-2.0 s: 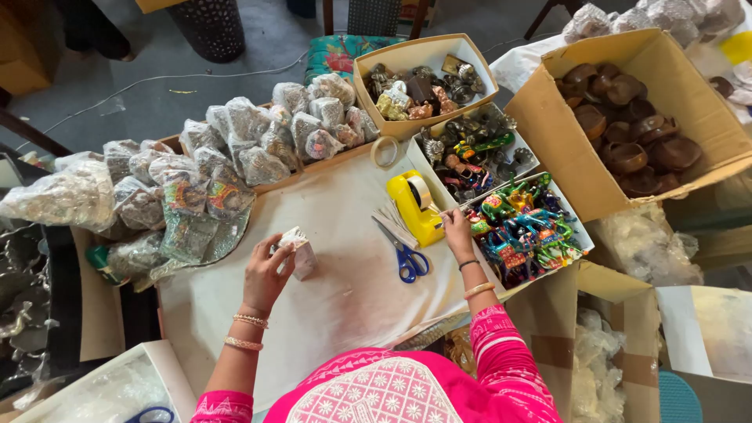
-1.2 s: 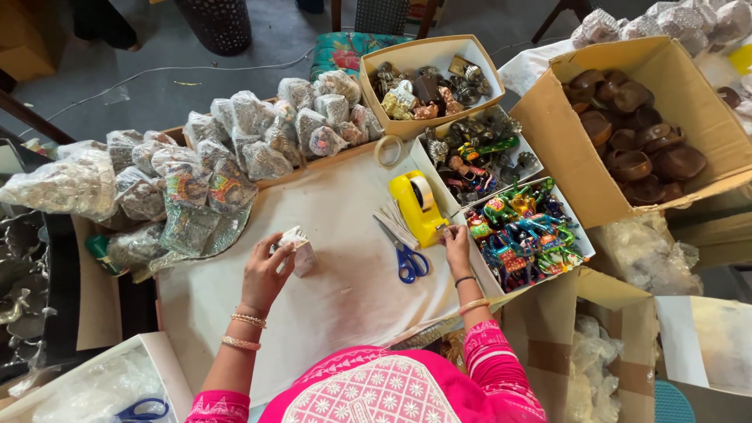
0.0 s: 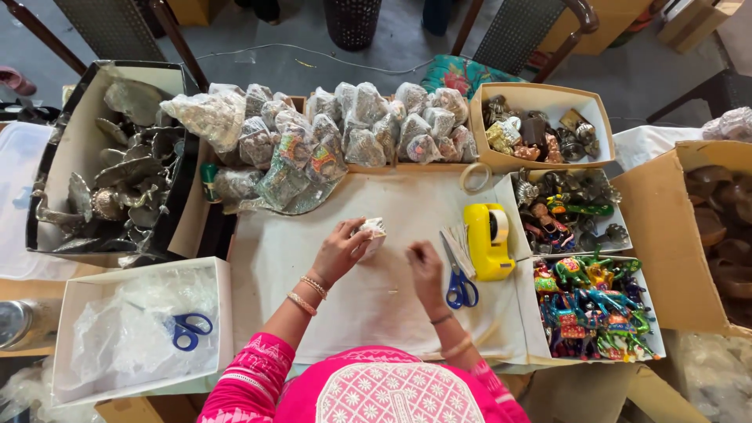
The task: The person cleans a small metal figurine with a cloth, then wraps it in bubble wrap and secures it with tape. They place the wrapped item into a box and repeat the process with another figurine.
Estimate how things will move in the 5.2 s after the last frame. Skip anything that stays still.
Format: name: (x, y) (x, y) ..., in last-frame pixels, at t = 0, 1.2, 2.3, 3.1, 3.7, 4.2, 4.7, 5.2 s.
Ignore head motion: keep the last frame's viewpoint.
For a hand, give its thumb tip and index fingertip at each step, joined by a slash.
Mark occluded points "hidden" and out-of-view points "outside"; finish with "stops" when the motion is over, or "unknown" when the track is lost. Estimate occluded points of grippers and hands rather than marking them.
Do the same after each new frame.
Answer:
small patterned rectangular box: (370, 237) (373, 234) (394, 251) (396, 266) (389, 266) (372, 255) (387, 214) (382, 187)
left hand: (367, 241)/(368, 233) (366, 242)/(368, 232) (400, 277)/(393, 247) (355, 253)/(362, 255) (345, 261)/(353, 261) (329, 257)/(328, 253) (340, 260)/(316, 243) (346, 299)/(329, 271)
right hand: (407, 250)/(410, 251) (375, 239)/(375, 232) (408, 247)/(409, 237) (446, 258)/(424, 248) (434, 249)/(408, 242) (434, 234)/(415, 231) (425, 215)/(424, 209) (415, 188)/(419, 184)

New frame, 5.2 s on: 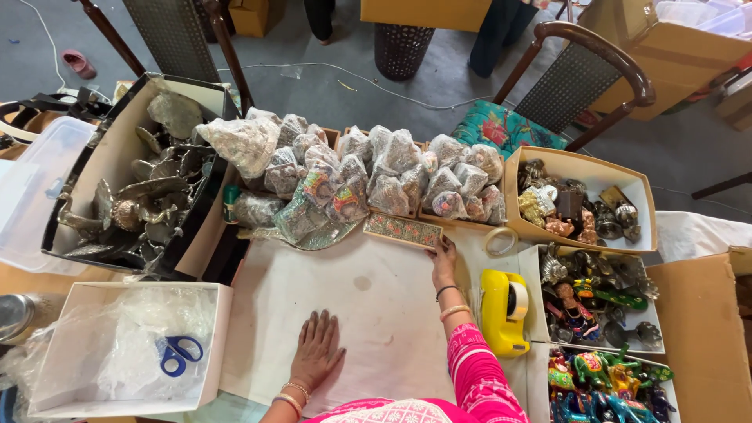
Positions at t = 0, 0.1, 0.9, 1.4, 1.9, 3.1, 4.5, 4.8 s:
left hand: (344, 348)/(333, 314) (343, 349)/(333, 315) (328, 339)/(331, 321) (409, 364)/(414, 342) (357, 377)/(358, 367) (248, 344)/(250, 335) (386, 324)/(384, 296) (387, 326)/(383, 298)
right hand: (437, 239)/(442, 234) (437, 237)/(441, 234) (379, 362)/(379, 347) (427, 355)/(426, 346) (456, 382)/(453, 372) (401, 371)/(402, 365) (635, 241)/(658, 234) (621, 235)/(650, 220)

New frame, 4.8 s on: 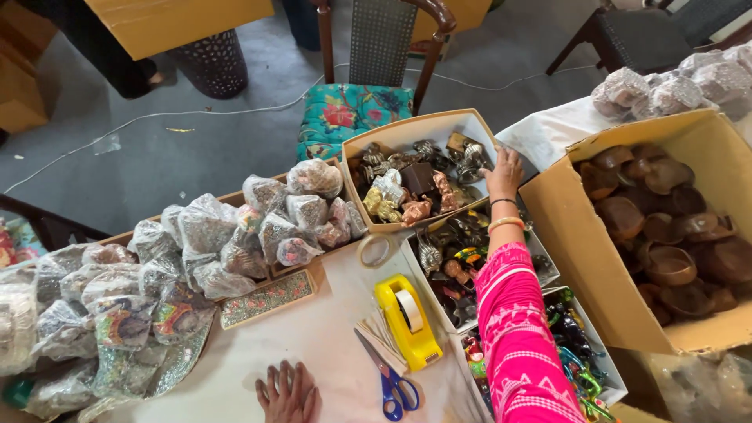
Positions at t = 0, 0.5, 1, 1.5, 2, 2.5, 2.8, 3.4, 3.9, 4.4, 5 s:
striped metal animal figurine: (474, 159) (479, 157) (483, 194) (342, 398) outside outside outside outside outside (283, 406) outside
small white cloth: (381, 341) (381, 341) (381, 341) (381, 341) (367, 330) outside outside (320, 387) (285, 418) outside outside
left hand: (315, 387)/(297, 362) (315, 389)/(297, 364) (312, 382)/(296, 355) (309, 406)/(320, 385) outside/(262, 412) (252, 413)/(273, 403) outside/(262, 412) (244, 422)/(254, 418) outside/(252, 417) (267, 404)/(262, 399) outside/(251, 412)
right hand: (481, 171)/(496, 146) (476, 167)/(491, 158) (487, 201)/(490, 197) (358, 403)/(358, 397) (380, 348)/(369, 330) outside outside/(236, 419) (325, 388)/(332, 400) outside/(284, 420) outside (304, 421)/(301, 412)

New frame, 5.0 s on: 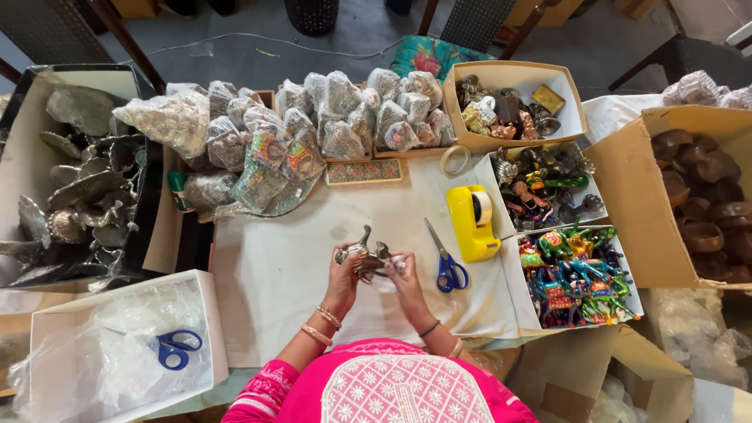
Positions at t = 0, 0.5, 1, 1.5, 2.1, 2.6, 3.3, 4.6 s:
striped metal animal figurine: (363, 258) (359, 270) (364, 274) (360, 275) (380, 278) (382, 254) (393, 209) (369, 220)
small white cloth: (392, 268) (382, 281) (380, 249) (379, 250) (383, 247) (403, 275) (463, 213) (437, 234)
left hand: (355, 251)/(351, 243) (354, 250)/(369, 251) (357, 254)/(375, 256) (349, 250)/(378, 251) (371, 258)/(381, 246) (390, 256)/(376, 231) (395, 231)/(407, 220) (187, 327)/(187, 317)
right hand: (391, 261)/(388, 255) (371, 299)/(368, 295) (375, 260)/(365, 246) (364, 293)/(362, 266) (385, 267)/(385, 242) (411, 275)/(410, 268) (444, 250)/(457, 226) (413, 280)/(406, 273)

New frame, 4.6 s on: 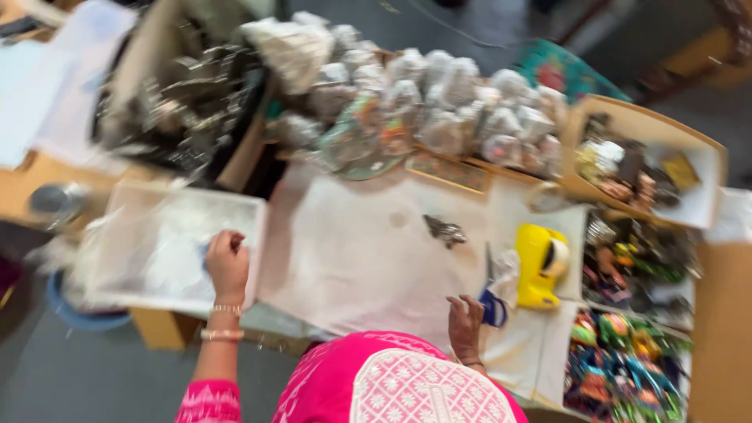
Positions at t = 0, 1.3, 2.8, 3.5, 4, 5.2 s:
clear plastic wrap sheet: hidden hidden (294, 229) (355, 232) (405, 250) (236, 218)
left hand: (240, 246)/(244, 237) (243, 241)/(240, 237) (242, 265)/(236, 240) (340, 247)/(323, 213) (349, 275)/(362, 269) (203, 223)/(199, 220)
right hand: (452, 307)/(449, 297) (298, 247)/(289, 239) (347, 218)/(350, 214) (396, 231)/(396, 230) (452, 241)/(454, 237) (260, 223)/(254, 198)

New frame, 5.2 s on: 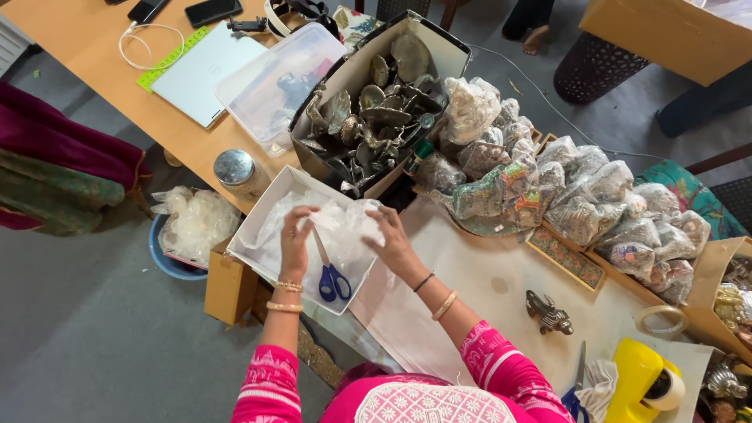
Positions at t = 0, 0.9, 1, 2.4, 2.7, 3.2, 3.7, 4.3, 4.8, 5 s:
clear plastic wrap sheet: hidden (429, 208) (451, 213) (469, 259) (430, 262) (403, 264) (401, 290) (419, 267) (363, 255) (360, 255)
clear plastic wrap sheet: hidden hidden hidden (311, 239) (340, 254) (380, 281) (382, 280) (354, 275) hidden hidden
blue-handled scissors: (329, 271) (347, 267) (341, 298) (341, 298) (341, 298) (341, 298) (341, 298) (341, 298) (330, 279) (331, 275)
left hand: (314, 221)/(312, 218) (342, 270)/(335, 256) (338, 264)/(333, 255) (310, 243)/(310, 242) (321, 246)/(320, 240) (391, 290)/(383, 274) (385, 273)/(377, 261) (339, 242)/(331, 237) (324, 258)/(316, 248) (329, 269)/(325, 263)
right hand: (363, 238)/(366, 214) (469, 217)/(467, 208) (492, 217)/(502, 209) (486, 255)/(500, 249) (443, 256)/(454, 247) (394, 262)/(409, 246) (403, 278)/(408, 259) (440, 256)/(448, 238) (357, 261)/(351, 243) (355, 259)/(350, 241)

